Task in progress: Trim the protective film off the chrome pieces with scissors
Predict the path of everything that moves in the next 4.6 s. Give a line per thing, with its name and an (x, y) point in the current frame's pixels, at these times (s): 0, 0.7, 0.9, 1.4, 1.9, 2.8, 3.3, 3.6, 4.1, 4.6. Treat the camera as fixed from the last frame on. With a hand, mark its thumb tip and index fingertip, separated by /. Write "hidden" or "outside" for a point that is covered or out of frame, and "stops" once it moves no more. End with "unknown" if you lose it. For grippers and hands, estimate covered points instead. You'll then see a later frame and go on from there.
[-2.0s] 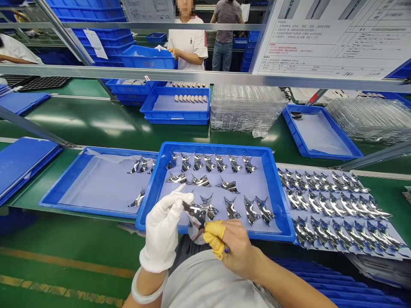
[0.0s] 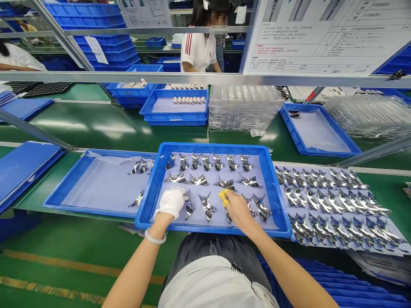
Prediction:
curved chrome piece: (187, 206) (183, 214) (185, 212) (188, 212) (192, 209) (203, 222) (193, 228) (194, 228) (199, 233) (201, 231)
thin metal tool with blue tip: hidden (214, 218) (213, 224) (209, 259) (211, 262) (216, 252) hidden hidden hidden hidden
left hand: (190, 193)/(187, 190) (172, 199)/(179, 189) (184, 210)/(178, 184) (175, 197)/(180, 191) (189, 206)/(187, 188) (188, 218)/(190, 209) (180, 217)/(183, 210) (180, 216)/(184, 208) (187, 222)/(192, 212) (189, 219)/(193, 208)
right hand: (226, 200)/(221, 200) (185, 222)/(192, 223) (185, 221)/(189, 225) (197, 232)/(189, 225) (202, 232)/(193, 223) (211, 232)/(197, 228) (212, 236)/(197, 220) (207, 239)/(192, 224) (208, 231)/(193, 222) (212, 231)/(197, 219)

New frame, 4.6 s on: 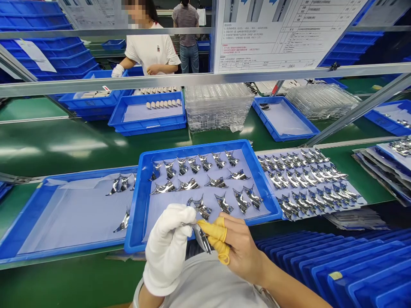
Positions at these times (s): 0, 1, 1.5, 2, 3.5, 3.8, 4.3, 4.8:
curved chrome piece: (202, 237) (201, 232) (203, 235) (205, 236) (199, 222) (202, 218) (203, 229) (204, 236)
thin metal tool with blue tip: hidden hidden hidden hidden (222, 246) (225, 230) (231, 228) (225, 243)
left hand: (186, 228)/(189, 216) (188, 218)/(190, 209) (191, 218)/(193, 210) (196, 219)/(200, 211) (178, 209)/(185, 206) (192, 223)/(191, 215) (188, 205)/(187, 204) (193, 201)/(189, 204)
right hand: (212, 234)/(194, 226) (212, 226)/(198, 217) (215, 227)/(197, 217) (212, 223)/(198, 217) (215, 234)/(203, 228) (215, 224)/(208, 232) (215, 230)/(216, 236) (212, 220)/(215, 228)

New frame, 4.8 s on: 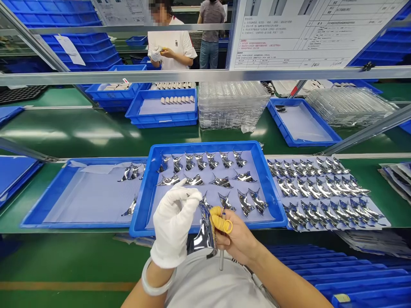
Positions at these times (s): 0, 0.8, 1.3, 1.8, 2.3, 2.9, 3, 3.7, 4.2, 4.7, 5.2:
curved chrome piece: (203, 231) (202, 221) (202, 225) (203, 225) (208, 219) (203, 212) (189, 212) (159, 210) (159, 205) stops
curved chrome piece: hidden hidden hidden hidden hidden hidden hidden (200, 207) (198, 213) (200, 218) (207, 224)
thin metal tool with blue tip: (223, 241) (230, 218) (232, 218) (233, 227) (235, 232) (230, 223) (226, 211) (225, 219) (225, 227) (226, 242) (229, 246)
left hand: (195, 195)/(191, 197) (193, 191)/(190, 185) unknown
right hand: (212, 216)/(215, 225) (211, 218)/(213, 225) (206, 212)/(213, 219) (205, 226)/(213, 232) (215, 226)/(220, 239) (206, 220)/(208, 230) (208, 206)/(205, 208) (199, 202)/(197, 202) (206, 219)/(201, 213) (211, 228)/(203, 233) (215, 232)/(208, 238)

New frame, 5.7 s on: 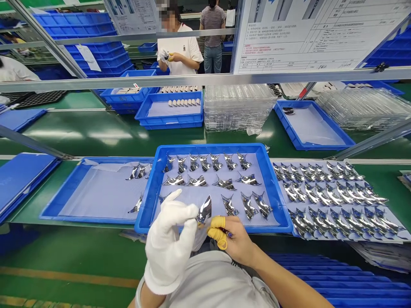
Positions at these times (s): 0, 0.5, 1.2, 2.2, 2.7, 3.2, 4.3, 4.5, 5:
curved chrome piece: (203, 219) (201, 226) (200, 223) (199, 220) (201, 217) (201, 215) (207, 209) (207, 212) (203, 220)
thin metal tool with blue tip: (229, 234) (235, 232) (233, 223) (231, 212) (229, 210) (230, 220) (233, 231) (230, 241) hidden
left hand: (189, 218)/(194, 212) (190, 198)/(189, 195) (194, 195)/(192, 192) unknown
right hand: (207, 229)/(213, 241) (209, 229)/(216, 238) (210, 222)/(213, 226) (206, 202)/(213, 216) (206, 202)/(214, 214) (209, 213)/(211, 222) (216, 220)/(212, 226) (218, 226)/(207, 220) (219, 218)/(210, 211)

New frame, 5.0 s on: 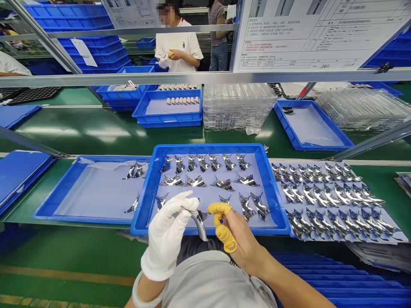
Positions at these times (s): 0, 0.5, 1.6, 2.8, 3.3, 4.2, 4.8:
curved chrome piece: (200, 225) (199, 239) (200, 235) (202, 239) (203, 237) (202, 236) (199, 231)
left hand: (185, 210)/(191, 205) (185, 219)/(191, 215) (190, 216)/(195, 208) (191, 218)/(197, 210) (192, 217)/(198, 208) (189, 217)/(196, 211) (187, 213)/(190, 207)
right hand: (216, 224)/(207, 216) (214, 237)/(197, 236) (214, 228)/(199, 229) (211, 229)/(199, 235) (211, 228)/(202, 241) (212, 231)/(197, 235) (209, 226)/(195, 223)

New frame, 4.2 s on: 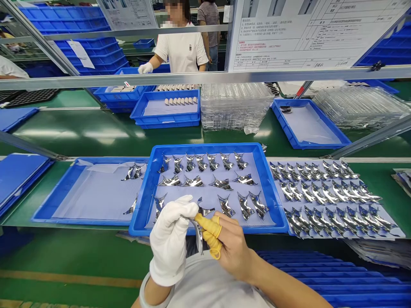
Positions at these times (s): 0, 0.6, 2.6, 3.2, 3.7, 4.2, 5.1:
thin metal tool with blue tip: hidden hidden (215, 244) (226, 233) (228, 225) (229, 236) (230, 249)
left hand: (185, 216)/(192, 210) (183, 213)/(187, 207) (186, 197)/(182, 199) (187, 197)/(186, 195) unknown
right hand: (208, 229)/(193, 234) (205, 225)/(191, 222) (202, 218)/(207, 229) (200, 231)/(206, 239) (201, 217)/(207, 229) (203, 232)/(210, 240) (205, 237)/(207, 251)

